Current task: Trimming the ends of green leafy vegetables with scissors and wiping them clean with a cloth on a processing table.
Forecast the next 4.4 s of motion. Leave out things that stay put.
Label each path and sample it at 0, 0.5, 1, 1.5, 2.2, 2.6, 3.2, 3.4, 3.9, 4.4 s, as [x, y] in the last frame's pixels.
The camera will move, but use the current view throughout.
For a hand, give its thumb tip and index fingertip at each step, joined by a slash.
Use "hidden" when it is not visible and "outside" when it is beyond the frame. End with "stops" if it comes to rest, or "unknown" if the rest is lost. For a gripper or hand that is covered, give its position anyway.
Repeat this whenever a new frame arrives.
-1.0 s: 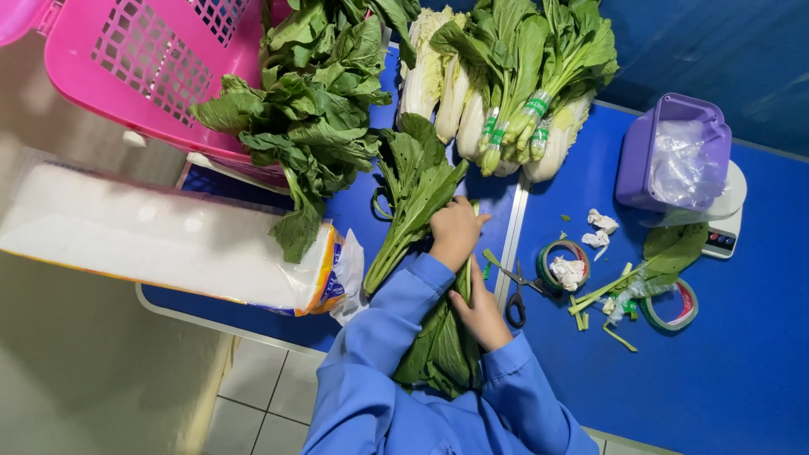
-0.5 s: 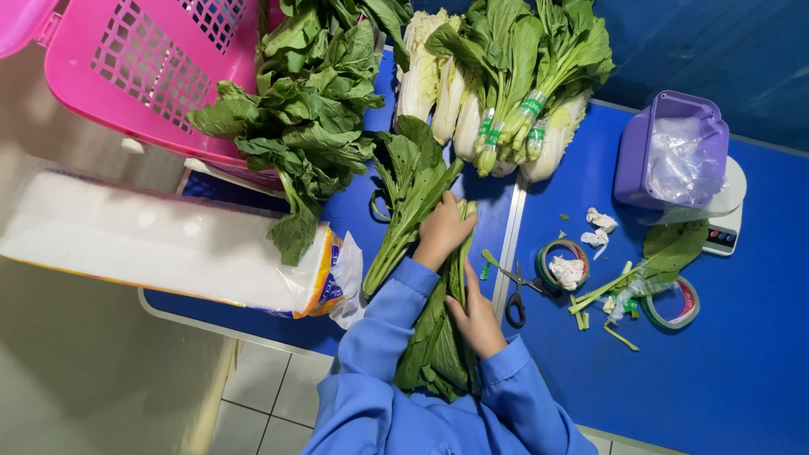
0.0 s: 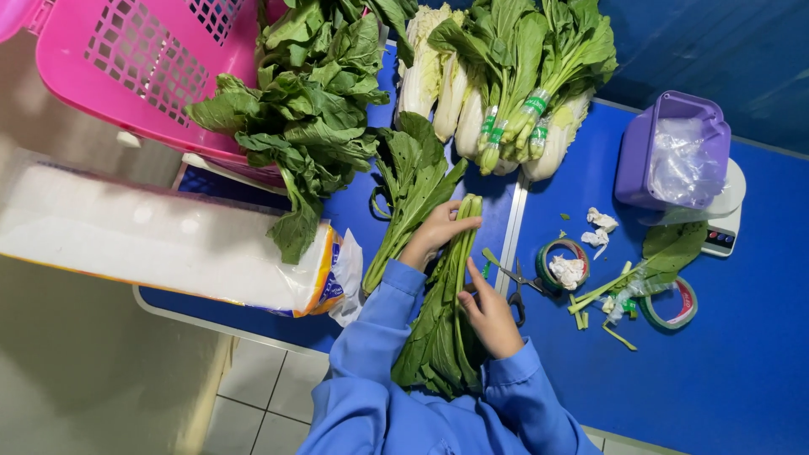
clear plastic bag: [683, 164] [683, 164] [683, 164] [683, 164] [683, 164] [683, 164] [683, 164] [703, 159] [712, 163] [743, 149]
right hand: [459, 290]/[469, 259] [626, 189]/[618, 172] [655, 135]/[664, 119] [673, 123]/[686, 108] [702, 144]/[700, 148] [692, 154]/[689, 156] [721, 167]/[756, 152] [697, 185]/[720, 179] [722, 172]/[737, 171] [756, 153]/[775, 133]

